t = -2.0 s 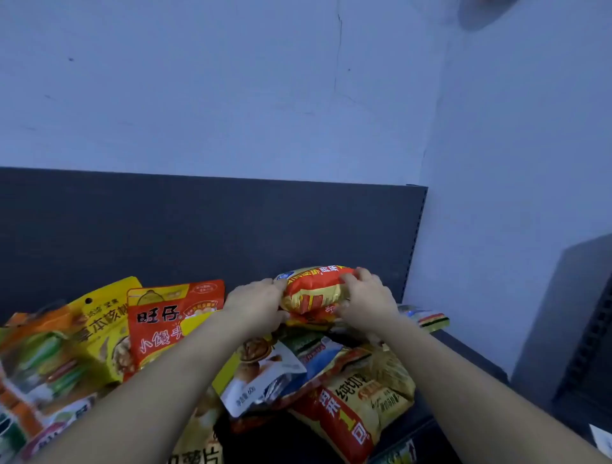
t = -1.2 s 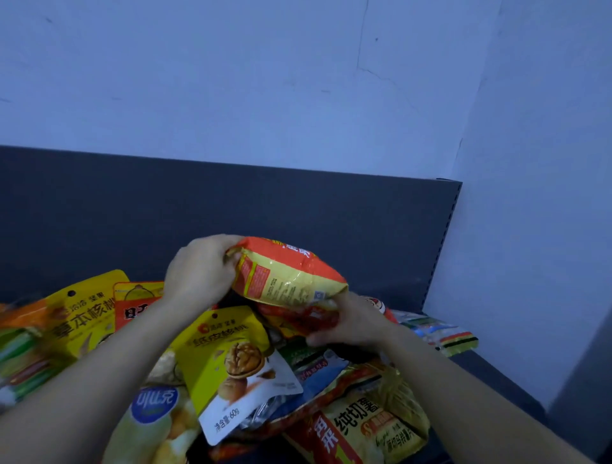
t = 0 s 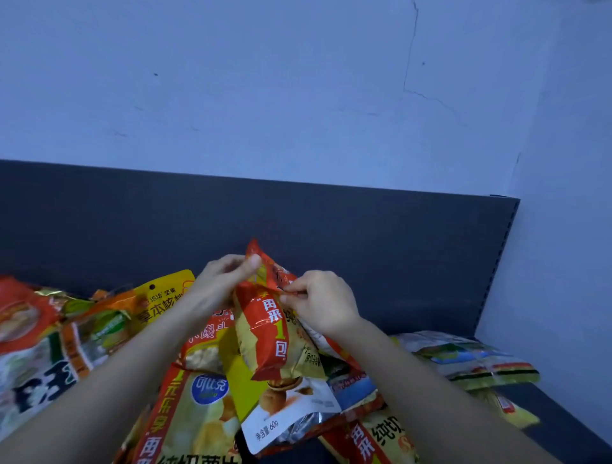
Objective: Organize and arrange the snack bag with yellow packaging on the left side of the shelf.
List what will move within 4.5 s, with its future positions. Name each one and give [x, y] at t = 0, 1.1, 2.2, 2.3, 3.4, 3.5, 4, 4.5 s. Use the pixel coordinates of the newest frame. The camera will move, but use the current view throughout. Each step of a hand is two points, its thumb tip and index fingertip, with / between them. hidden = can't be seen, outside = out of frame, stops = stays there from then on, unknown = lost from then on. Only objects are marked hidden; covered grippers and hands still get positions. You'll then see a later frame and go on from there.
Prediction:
yellow and red potato chip bag: [275, 335] [260, 360] hidden hidden outside outside outside outside
red Wangzai mini bun pouch: [279, 277] [287, 314] outside outside outside outside outside outside
yellow walnut pouch: hidden [356, 336] outside outside outside outside outside outside
left hand: [265, 256]/[260, 273] [232, 293]/[224, 293] outside outside outside outside outside outside
right hand: [278, 290]/[278, 288] [359, 348]/[357, 359] outside outside outside outside outside outside

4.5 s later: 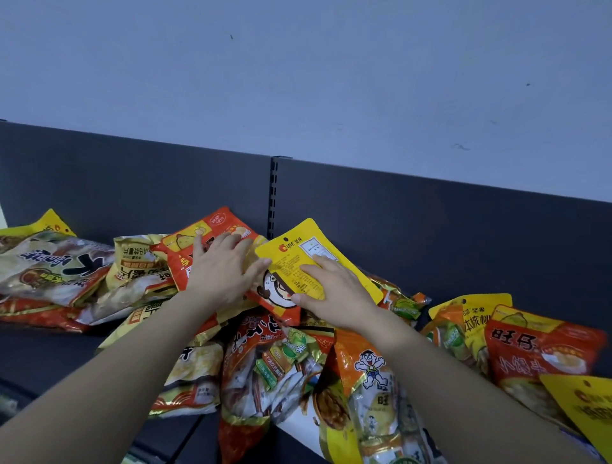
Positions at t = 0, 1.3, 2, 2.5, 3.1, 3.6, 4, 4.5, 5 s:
yellow walnut pouch: [311, 263] [286, 258] stops
yellow walnut pouch: [583, 407] [578, 444] [516, 374] [545, 295] [460, 234] [417, 304] [418, 409] stops
left hand: [270, 256]/[251, 239] outside outside outside [508, 228]/[583, 223] [495, 391]/[494, 365] outside/[599, 302] outside outside/[606, 323]
right hand: [293, 292]/[299, 260] outside outside outside outside outside outside outside outside

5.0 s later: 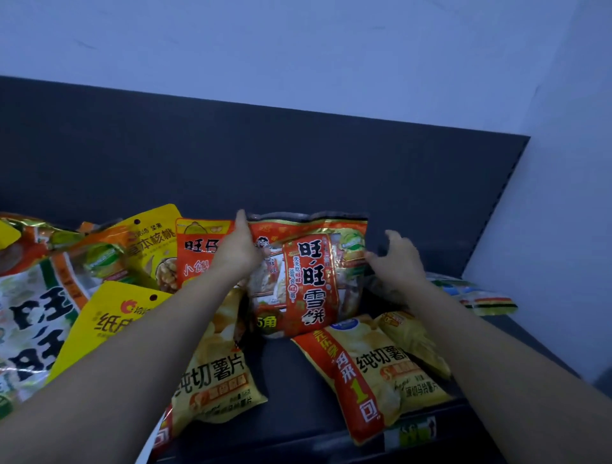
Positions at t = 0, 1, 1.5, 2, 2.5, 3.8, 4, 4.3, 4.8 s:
red rice cracker bag: [306, 276] [305, 259] stops
white rice cracker bag: [464, 295] [445, 224] [444, 221] [453, 232] [465, 274] [442, 307] stops
yellow and red potato chip bag: [368, 371] [368, 371] [368, 371] [368, 371] [368, 371] [368, 371] [368, 371] [285, 362] [293, 320]
yellow and red potato chip bag: [416, 340] [416, 340] [416, 340] [416, 340] [432, 348] [370, 321] [355, 320] [359, 340] [361, 292]
left hand: [268, 250]/[247, 212] [399, 268]/[370, 253] [434, 257]/[425, 253] [407, 229]/[422, 209] [447, 334]/[409, 300] [364, 268]/[349, 278] [350, 269]/[332, 277] [323, 285]/[312, 284] [273, 295]/[275, 260]
right hand: [364, 250]/[388, 229] [506, 226]/[501, 230] [494, 248]/[485, 246] [456, 247]/[533, 194] [498, 264]/[514, 273] [407, 288]/[419, 303] [363, 328]/[363, 276] [336, 347]/[338, 295] [354, 272]/[358, 271]

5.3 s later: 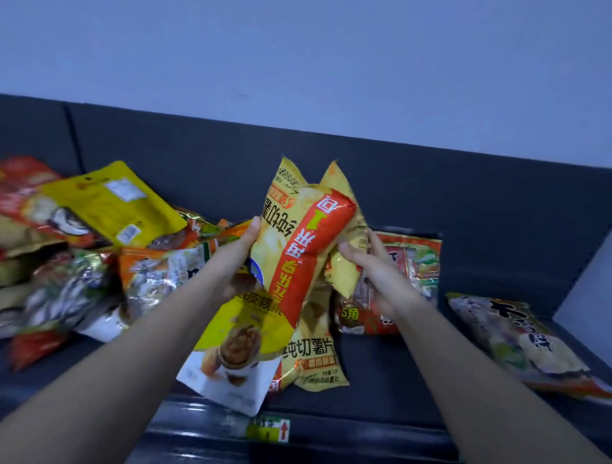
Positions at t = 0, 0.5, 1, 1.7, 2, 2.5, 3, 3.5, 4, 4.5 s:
yellow and red potato chip bag: [296, 234] [79, 250] outside outside outside outside outside outside outside outside
yellow and red potato chip bag: [344, 230] [175, 203] outside outside outside outside outside stops
left hand: [263, 217]/[274, 245] [50, 184]/[106, 223] outside outside outside outside outside outside outside outside
right hand: [333, 247]/[353, 230] [143, 213]/[192, 216] outside/[25, 177] outside outside outside outside outside outside outside

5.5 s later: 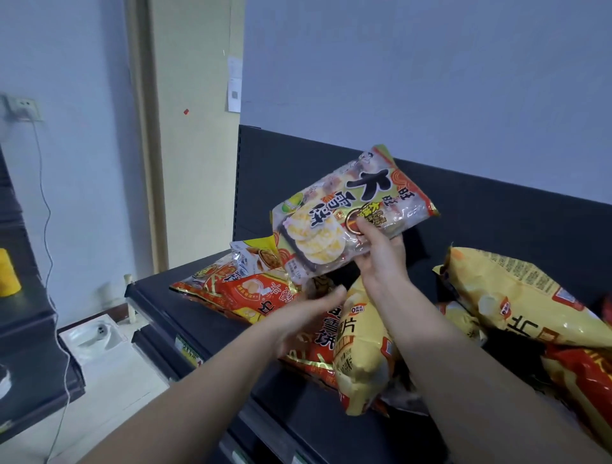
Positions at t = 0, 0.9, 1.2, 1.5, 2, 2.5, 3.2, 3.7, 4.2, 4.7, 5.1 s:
white rice cracker bag: [349, 212] [343, 241] [309, 261] [299, 273] [295, 284] [293, 286] [294, 288] [288, 282] [309, 252] [352, 222] [471, 193]
red rice cracker bag: [206, 282] [206, 282] [226, 283] [223, 280] [224, 283] [222, 281] [200, 255] [186, 217] [207, 174] [258, 162] [338, 109]
left hand: [352, 291]/[323, 299] [265, 270]/[272, 275] [219, 278]/[217, 272] [230, 268]/[207, 279] [237, 277]/[199, 279] [232, 282]/[202, 286] [191, 260]/[186, 251] [175, 239]/[174, 224] [199, 198]/[187, 191] [254, 187]/[235, 177] [346, 133]/[311, 118]
right hand: [352, 222]/[366, 211] [356, 232]/[366, 224] [321, 233]/[327, 230] [312, 234]/[318, 239] [304, 242]/[309, 251] [294, 246]/[316, 251] [290, 253]/[308, 257] [288, 254]/[305, 254] [311, 226]/[332, 227] [363, 196]/[388, 196] [583, 175]/outside

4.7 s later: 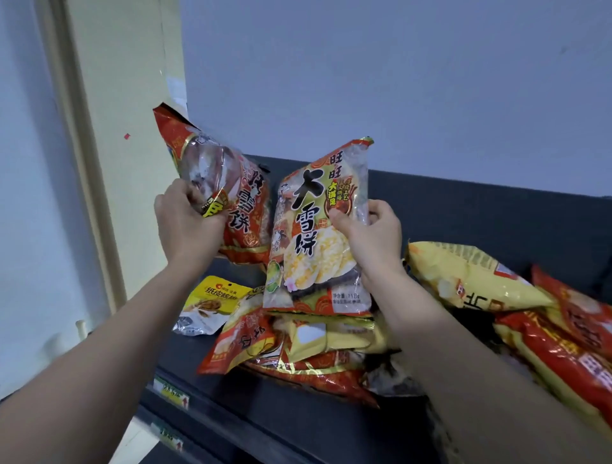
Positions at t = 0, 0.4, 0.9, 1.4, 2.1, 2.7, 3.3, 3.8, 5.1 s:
white rice cracker bag: [318, 230] outside hidden hidden hidden hidden hidden hidden hidden
red rice cracker bag: [220, 187] [313, 132] outside hidden hidden hidden hidden hidden hidden
left hand: [220, 212]/[200, 206] [304, 156]/[271, 147] outside outside outside unknown
right hand: [326, 208]/[349, 205] [498, 174]/[524, 171] outside unknown

